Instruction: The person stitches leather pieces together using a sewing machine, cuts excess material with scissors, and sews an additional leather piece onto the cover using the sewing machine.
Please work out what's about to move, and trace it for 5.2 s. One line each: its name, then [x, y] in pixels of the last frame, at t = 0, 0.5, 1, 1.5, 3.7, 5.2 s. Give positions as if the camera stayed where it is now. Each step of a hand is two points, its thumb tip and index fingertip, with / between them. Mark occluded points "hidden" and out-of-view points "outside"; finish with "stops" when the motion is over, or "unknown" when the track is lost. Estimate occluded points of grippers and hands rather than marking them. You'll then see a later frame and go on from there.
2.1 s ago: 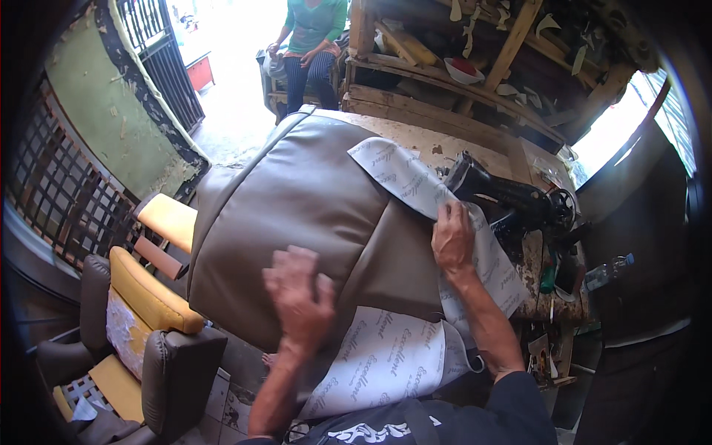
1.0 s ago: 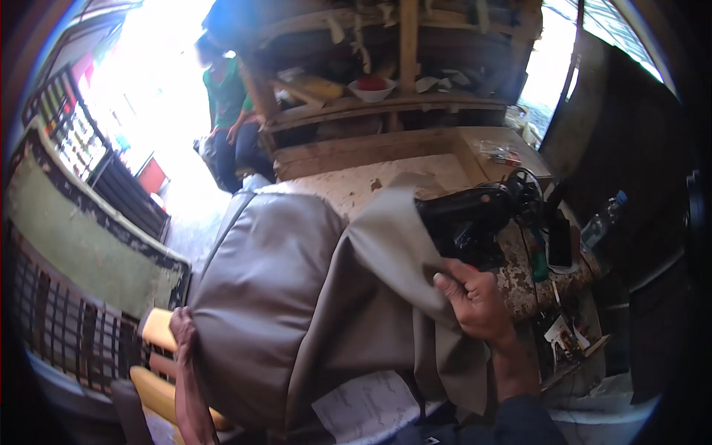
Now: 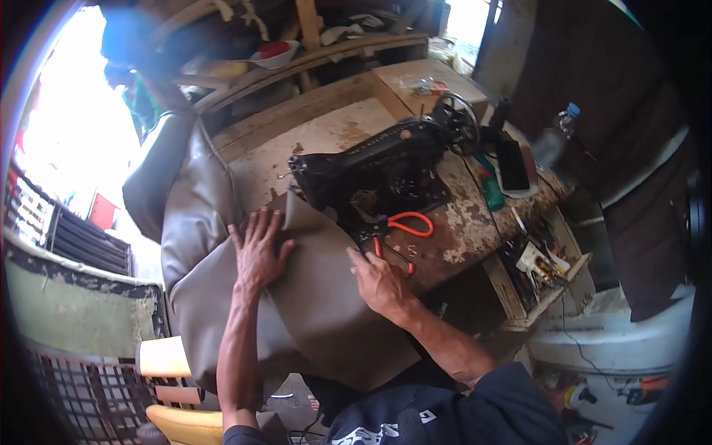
left hand: [292, 242]/[279, 213] [297, 254]/[282, 223] outside outside/[511, 436] [323, 421]/[331, 423] [350, 376]/[355, 377]
right hand: [356, 269]/[353, 250] [378, 252]/[385, 227] [483, 430]/[475, 434] outside [633, 326]/[627, 327] [406, 347]/[399, 357]

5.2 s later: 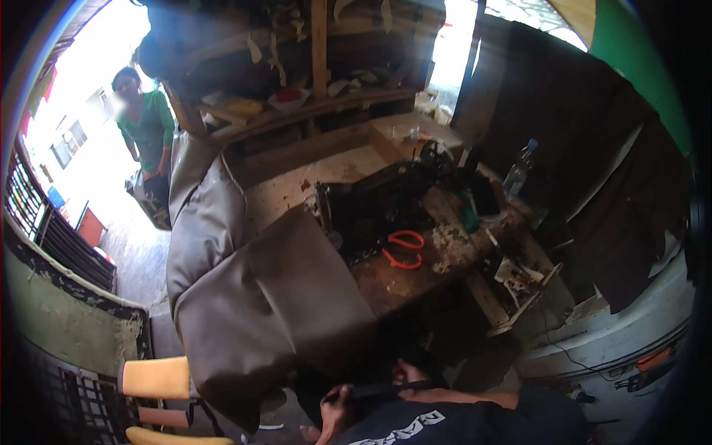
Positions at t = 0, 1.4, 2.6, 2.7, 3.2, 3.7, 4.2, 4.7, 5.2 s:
long dark brown strip with grey backing: hidden hidden hidden hidden hidden hidden hidden [608, 158] [572, 232]
left hand: [348, 386]/[352, 389] [281, 413]/[302, 416] [319, 396]/[334, 406] [317, 396]/[333, 407] [321, 395]/[338, 406] [329, 393]/[344, 407] [350, 384]/[347, 394] [353, 343]/[347, 346] [432, 327]/[422, 302]
right hand: [398, 359]/[393, 369] [395, 357]/[398, 338] [372, 410]/[352, 387] [369, 414]/[350, 394] [371, 407]/[359, 397] [371, 412]/[360, 405] [372, 401]/[366, 393] [603, 150]/[613, 156] [522, 267]/[521, 245]

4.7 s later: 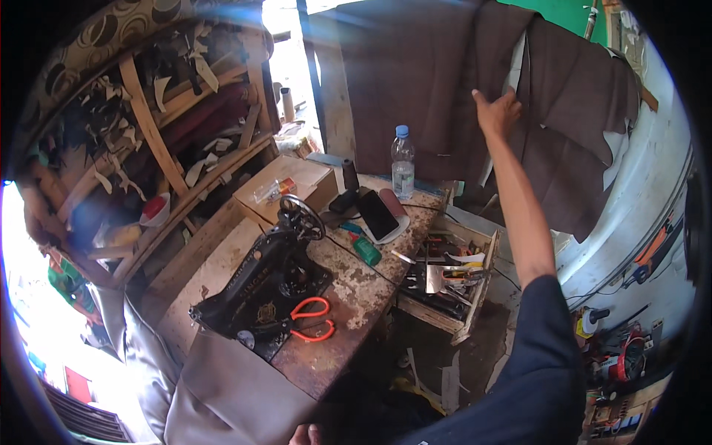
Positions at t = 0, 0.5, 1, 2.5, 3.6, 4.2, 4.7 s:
grey-brown leather cover: [195, 389] [195, 389] [195, 389] [195, 389] [177, 406] [173, 397] [172, 396]
long dark brown strip with grey backing: [498, 95] [476, 241] [323, 436] [293, 405] [281, 397] stops
left hand: [315, 425]/[314, 426] [352, 413]/[335, 387] outside [234, 341]/[226, 328] [230, 331]/[217, 314] stops
right hand: [488, 90]/[504, 90] [417, 326]/[409, 295] outside/[304, 435] [365, 435]/[369, 434] [346, 425]/[358, 426] [342, 427]/[354, 428] [333, 413]/[345, 401]

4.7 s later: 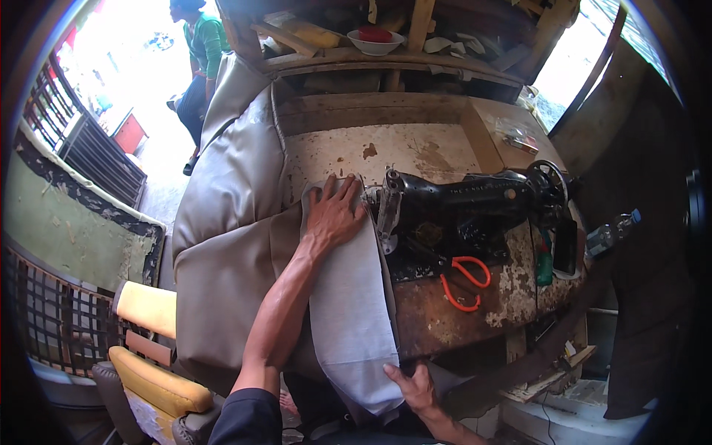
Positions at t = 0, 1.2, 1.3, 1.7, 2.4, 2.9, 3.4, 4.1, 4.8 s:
grey-brown leather cover: [239, 228] [241, 306] [245, 304] [231, 300] [230, 292] [223, 284] [245, 289] [239, 283] [263, 267]
long dark brown strip with grey backing: [353, 311] [352, 362] [357, 360] [358, 358] [355, 355] [357, 352] [368, 352] [355, 352] [359, 346]
left hand: [360, 207]/[353, 181] [381, 287]/[374, 249] [385, 286]/[377, 248] [386, 285]/[378, 247] [379, 279]/[378, 243] [386, 278]/[383, 243] [391, 274]/[388, 240] [383, 277]/[380, 243] [378, 257]/[382, 237]
right hand: [385, 368]/[397, 360] [393, 331]/[396, 324] [392, 253]/[395, 250] [394, 248]/[398, 246] [423, 238]/[430, 237] [564, 174]/[562, 180] [405, 210]/[401, 197] [391, 193]/[382, 181] [389, 219]/[390, 217]

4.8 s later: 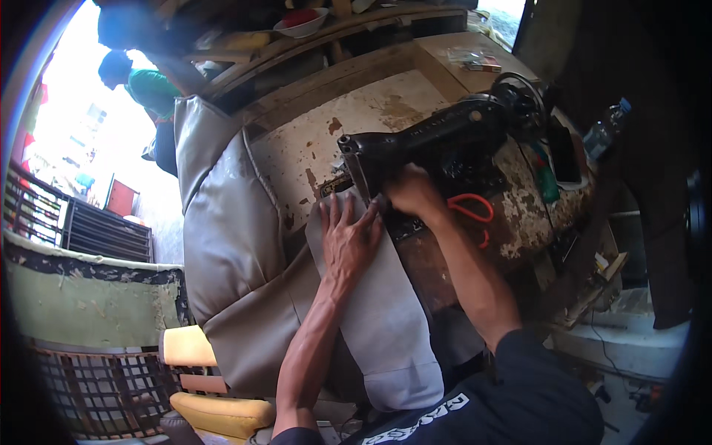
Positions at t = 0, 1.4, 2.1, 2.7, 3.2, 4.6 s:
grey-brown leather cover: [247, 273] [261, 278] [252, 269] [253, 256] [247, 245] [266, 276]
long dark brown strip with grey backing: [384, 317] [390, 322] [383, 305] [373, 292] [362, 281] [379, 306]
left hand: [376, 225]/[374, 203] [395, 285]/[397, 255] [394, 285]/[397, 253] [381, 262]/[383, 229] [375, 246]/[379, 219] [385, 309]/[392, 282]
right hand: [374, 184]/[377, 181] [393, 196]/[389, 191] [347, 183]/[341, 171] [345, 169]/[341, 156] [334, 151]/[338, 147] [421, 342]/[430, 347]

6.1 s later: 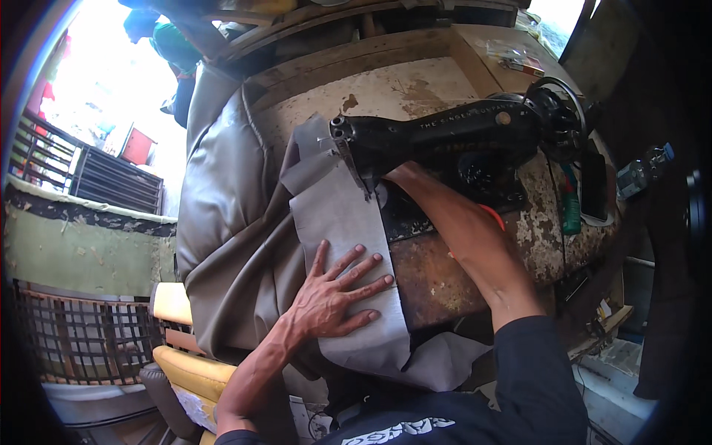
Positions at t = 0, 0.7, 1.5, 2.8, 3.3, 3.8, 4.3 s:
grey-brown leather cover: [245, 239] [247, 212] [246, 200] [252, 251] [243, 249] [244, 229] [255, 216]
long dark brown strip with grey backing: [350, 267] [360, 269] [355, 267] [375, 277] [365, 261] [359, 248] [364, 236]
left hand: [378, 314]/[396, 281] [372, 273]/[390, 240] [361, 244]/[379, 221] [381, 320]/[404, 301] [379, 324]/[404, 305] [376, 328]/[400, 309] [369, 299]/[395, 279]
right hand: [357, 140]/[351, 132] [341, 127]/[350, 123] [335, 108]/[344, 105] [408, 342]/[408, 352] [424, 212]/[430, 217] [350, 151]/[351, 131] [355, 136]/[358, 125]

